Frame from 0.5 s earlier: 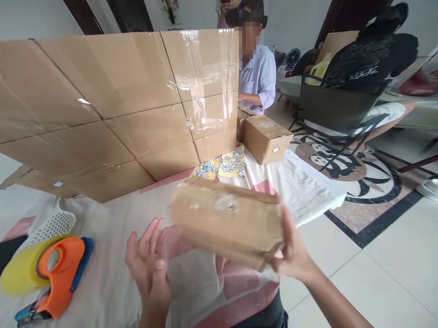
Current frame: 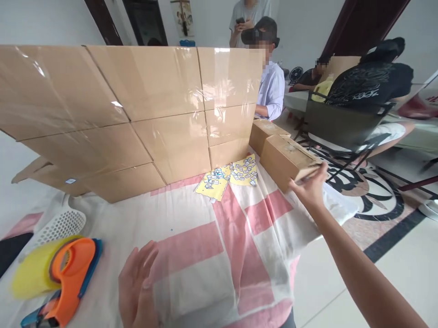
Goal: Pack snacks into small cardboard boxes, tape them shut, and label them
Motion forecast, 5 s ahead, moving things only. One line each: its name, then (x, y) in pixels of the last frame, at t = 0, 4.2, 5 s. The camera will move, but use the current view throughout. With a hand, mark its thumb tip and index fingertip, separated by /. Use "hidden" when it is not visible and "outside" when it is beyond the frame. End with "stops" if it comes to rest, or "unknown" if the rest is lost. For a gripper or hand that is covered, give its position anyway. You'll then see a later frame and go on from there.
closed brown cardboard box: (289, 162) (276, 149) (276, 149)
left hand: (151, 274)/(137, 251) (119, 248)/(114, 207) (123, 239)/(135, 211)
right hand: (285, 180)/(324, 162) (214, 211)/(208, 186) (189, 202)/(178, 217)

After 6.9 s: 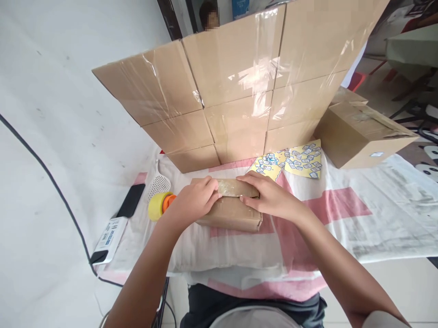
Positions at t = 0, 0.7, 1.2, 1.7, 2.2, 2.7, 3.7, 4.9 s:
small cardboard box with notched flaps: (227, 206) (227, 208) (227, 216) (233, 258) (243, 294) (249, 315) (237, 297) (226, 296)
crumpled scrap of clear tape: (228, 189) (230, 192) (231, 191) (233, 224) (234, 252) (239, 286) (221, 300) (172, 259)
left hand: (219, 192)/(215, 196) (222, 195)/(214, 202) (216, 194)/(212, 202) (225, 222)/(214, 241) (224, 246)/(211, 266) (234, 267)/(222, 292) (227, 294)/(211, 297) (163, 262)/(167, 261)
right hand: (243, 196)/(234, 181) (239, 197)/(228, 183) (245, 192)/(239, 190) (232, 216)/(234, 232) (232, 244)/(251, 261) (236, 289)/(248, 289) (232, 283)/(251, 306) (235, 254)/(253, 264)

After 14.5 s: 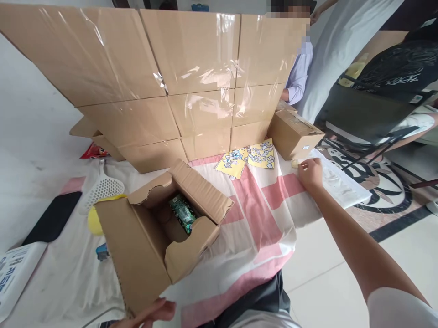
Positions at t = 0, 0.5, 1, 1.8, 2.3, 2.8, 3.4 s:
small cardboard box with notched flaps: (168, 232) (182, 213) (179, 211) (174, 183) (173, 179) stops
orange tape dispenser with yellow roll: (98, 230) (98, 230) (98, 230) (109, 195) (103, 231) (41, 273) (63, 244)
right hand: (302, 165)/(300, 164) (213, 202)/(199, 177) (211, 218)/(196, 181) (215, 201)/(204, 196) unknown

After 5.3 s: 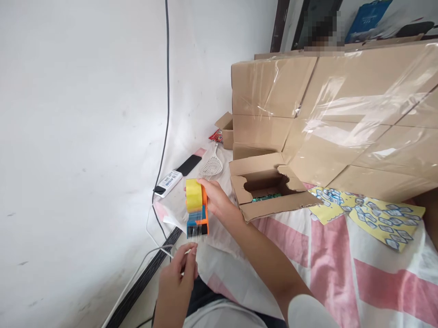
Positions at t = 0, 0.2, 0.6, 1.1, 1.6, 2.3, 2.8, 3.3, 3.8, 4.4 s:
orange tape dispenser with yellow roll: (196, 204) (196, 204) (196, 202) (193, 208) (193, 200) (189, 201) (200, 191) (200, 190) (191, 201) (203, 189)
left hand: (197, 251)/(198, 251) (202, 260)/(204, 260) (200, 248)/(201, 249) (185, 228)/(179, 238) (176, 220)/(174, 227) (184, 225)/(184, 233) (204, 228)/(208, 231) (173, 212)/(178, 210) (185, 195)/(185, 172) (196, 209)/(200, 214)

